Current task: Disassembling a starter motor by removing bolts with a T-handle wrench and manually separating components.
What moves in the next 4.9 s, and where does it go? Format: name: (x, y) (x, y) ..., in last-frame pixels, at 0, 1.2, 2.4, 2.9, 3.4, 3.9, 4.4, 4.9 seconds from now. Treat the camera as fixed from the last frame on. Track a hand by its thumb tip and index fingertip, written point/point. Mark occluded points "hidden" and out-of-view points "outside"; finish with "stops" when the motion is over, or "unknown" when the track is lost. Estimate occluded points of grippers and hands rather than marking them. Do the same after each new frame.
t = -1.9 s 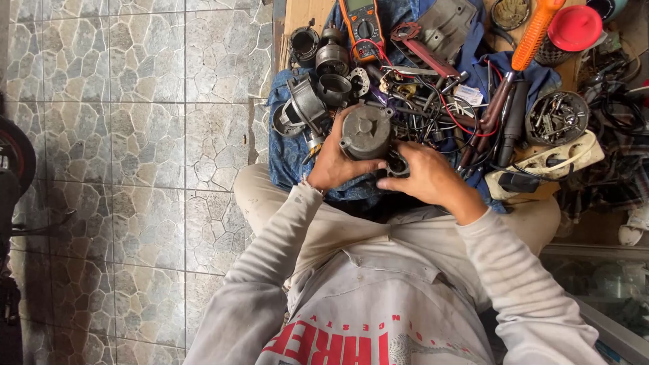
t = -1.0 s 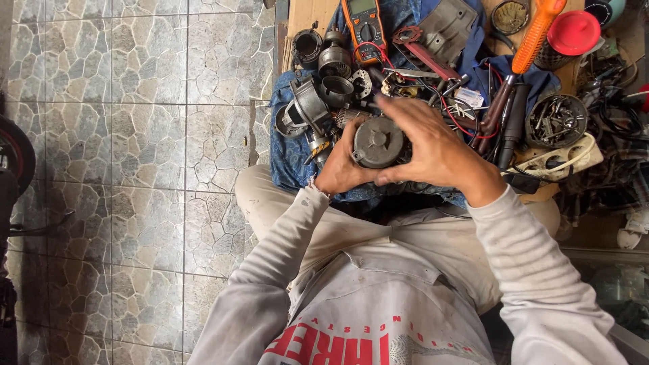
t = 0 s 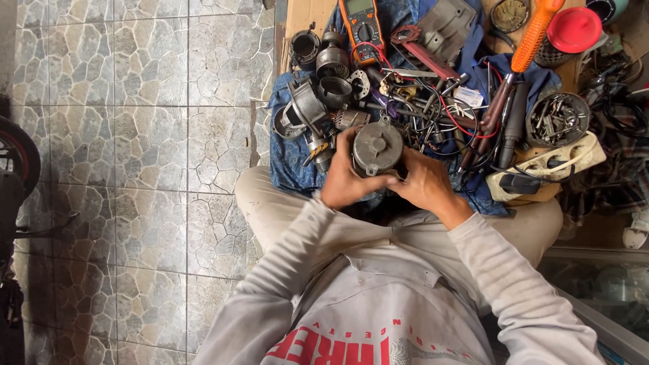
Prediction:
gray cylindrical starter motor: (377, 148) (372, 143) (374, 144) (373, 141) (377, 150) (378, 158) stops
left hand: (398, 182)/(362, 126) (394, 172)/(368, 119) (395, 173)/(368, 119) (377, 183)/(368, 114) (375, 158)/(374, 128) (379, 172)/(377, 138) (359, 150)/(376, 139) (393, 199)/(371, 126)
right hand: (382, 176)/(396, 164) (386, 168)/(396, 162) (386, 170)/(398, 161) (384, 176)/(396, 154) (390, 185)/(382, 155) (398, 162)/(388, 155) (396, 152)/(387, 158) (400, 146)/(387, 154)

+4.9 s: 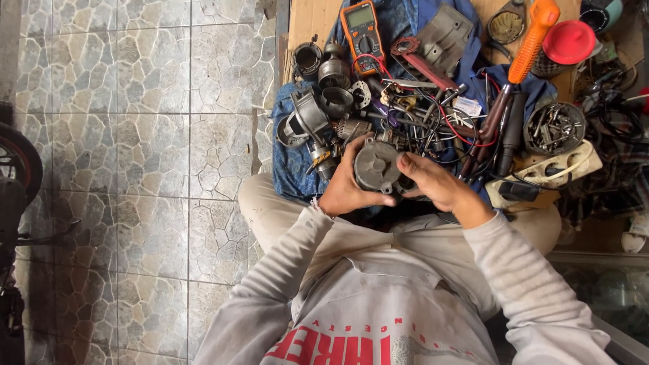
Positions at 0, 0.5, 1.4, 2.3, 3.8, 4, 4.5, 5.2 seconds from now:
gray cylindrical starter motor: (378, 166) (380, 160) (383, 151) (381, 147) (383, 150) (383, 153) (383, 157) (380, 159)
long steel bolt: hidden (433, 116) (409, 158) (389, 173) hidden (393, 174) (392, 179) (389, 182)
left hand: (394, 206)/(371, 133) (394, 188)/(376, 135) (375, 184)/(379, 127) (386, 186)/(383, 131) (385, 188)/(383, 134) (387, 192)/(386, 136) (386, 195)/(387, 138) (388, 199)/(372, 131)
right hand: (400, 153)/(388, 161) (432, 120)/(434, 115) (428, 144)/(429, 133) (392, 174)/(388, 171) (378, 171)/(403, 173) (387, 202)/(412, 170) (384, 192)/(402, 167) (380, 190)/(398, 168)

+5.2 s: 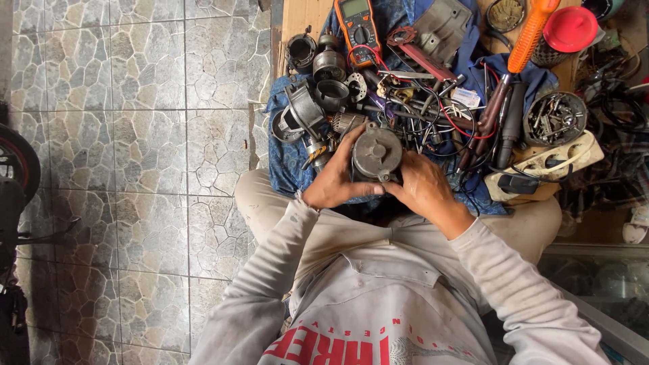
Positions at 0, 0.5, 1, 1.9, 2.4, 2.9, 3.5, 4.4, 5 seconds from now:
gray cylindrical starter motor: (376, 154) (359, 153) (360, 156) (365, 153) stops
long steel bolt: (385, 177) (345, 172) (342, 172) (344, 168) (342, 163) stops
long steel bolt: hidden hidden (418, 152) (423, 118) (408, 126) (408, 133) (408, 134) (396, 147) (395, 146)
left hand: (384, 195)/(367, 126) (385, 177)/(346, 131) (379, 182)/(356, 129) (381, 183)/(357, 127) (370, 188)/(366, 129) (375, 187)/(373, 128) (375, 190)/(375, 131) stops
right hand: (377, 185)/(395, 164) (401, 193)/(400, 176) (415, 165)/(423, 167) (440, 130)/(437, 122) (426, 124)/(425, 116) (420, 104)/(421, 107) (420, 105)/(424, 106) (395, 154)/(391, 145) (394, 152)/(391, 145)

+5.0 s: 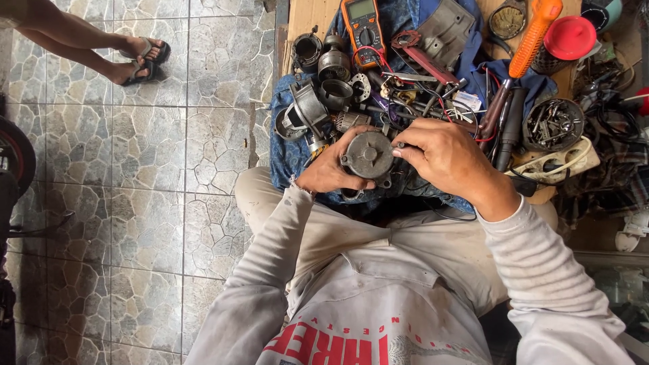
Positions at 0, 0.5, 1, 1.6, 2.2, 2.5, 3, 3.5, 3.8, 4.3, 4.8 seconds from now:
gray cylindrical starter motor: (369, 156) (370, 156) (370, 156) (373, 154) (372, 149) (368, 148) (376, 135) (375, 131) (376, 139) stops
long steel bolt: (345, 160) (344, 161) (346, 161) (348, 161) (370, 171) (377, 170) (390, 151) (389, 146) (391, 155) stops
long steel bolt: (399, 147) (397, 149) (394, 146) (400, 140) (374, 119) (360, 119) (361, 104) (360, 101) (359, 111) (361, 110) (366, 110)
left hand: (373, 191)/(376, 133) (374, 192)/(376, 133) (374, 192)/(375, 134) (382, 189)/(374, 131) (362, 183)/(359, 124) (373, 183)/(364, 121) (383, 172)/(378, 115) (392, 164)/(376, 115) (394, 170)/(372, 118) (381, 146)/(372, 103) (385, 141)/(371, 105)
right hand: (398, 153)/(395, 146) (394, 161)/(390, 133) (387, 143)/(413, 147) (409, 139)/(412, 134) (374, 192)/(393, 168) (380, 175)/(394, 159) (393, 165)/(396, 144) (378, 171)/(400, 145) (386, 168)/(402, 149) (381, 174)/(400, 151) (371, 174)/(397, 151)

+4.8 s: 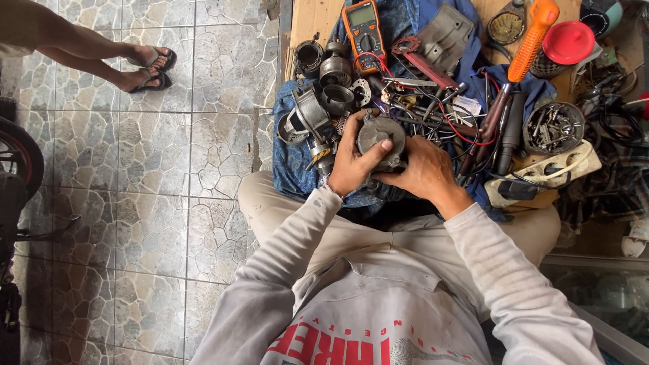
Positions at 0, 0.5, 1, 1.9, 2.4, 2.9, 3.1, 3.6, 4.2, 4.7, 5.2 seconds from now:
gray cylindrical starter motor: (381, 142) (378, 142) (367, 142) (383, 148) (383, 149) (379, 148) (374, 145) (373, 149) (374, 149) stops
long steel bolt: (392, 160) (378, 163) (348, 156) (361, 155) (361, 160) (356, 158) (350, 153) (349, 155) (351, 155) stops
long steel bolt: (371, 114) (376, 113) (388, 120) (407, 135) (408, 135) (402, 133) hidden hidden hidden hidden (400, 133)
left hand: (389, 144)/(376, 109) (411, 172)/(360, 116) (392, 165)/(359, 115) (401, 178)/(384, 120) (403, 179)/(381, 123) (398, 177)/(377, 122) (391, 173)/(373, 119) (385, 182)/(376, 123) (387, 180)/(376, 123) (391, 179)/(378, 122) (392, 176)/(377, 120)
right hand: (375, 177)/(401, 154) (384, 177)/(398, 162) (389, 205)/(395, 190) (408, 132)/(413, 132) (408, 131)/(416, 136) (402, 130)/(419, 128) (400, 127)/(405, 127) (392, 137)/(415, 135) (398, 138)/(409, 134) (399, 131)/(416, 130) (397, 130)/(420, 130)

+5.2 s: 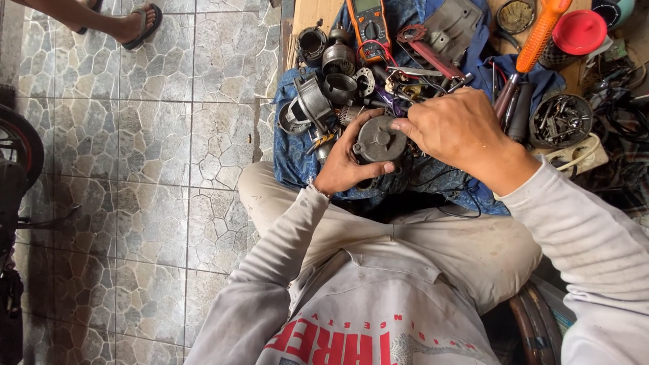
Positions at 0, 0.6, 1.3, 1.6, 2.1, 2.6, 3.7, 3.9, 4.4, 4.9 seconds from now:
long steel bolt: (404, 126) (405, 126) (406, 126) (418, 116) (408, 139) (406, 137) (408, 138) (411, 137) (423, 128) (415, 123)
right hand: (401, 124)/(425, 124) (404, 124)/(417, 120) (413, 118)/(407, 124) (441, 110)/(429, 94) (417, 151)/(407, 132) (411, 146)/(407, 141) (415, 145)/(408, 142) (418, 143)/(411, 136) (424, 130)/(420, 121) (420, 131)/(413, 121)

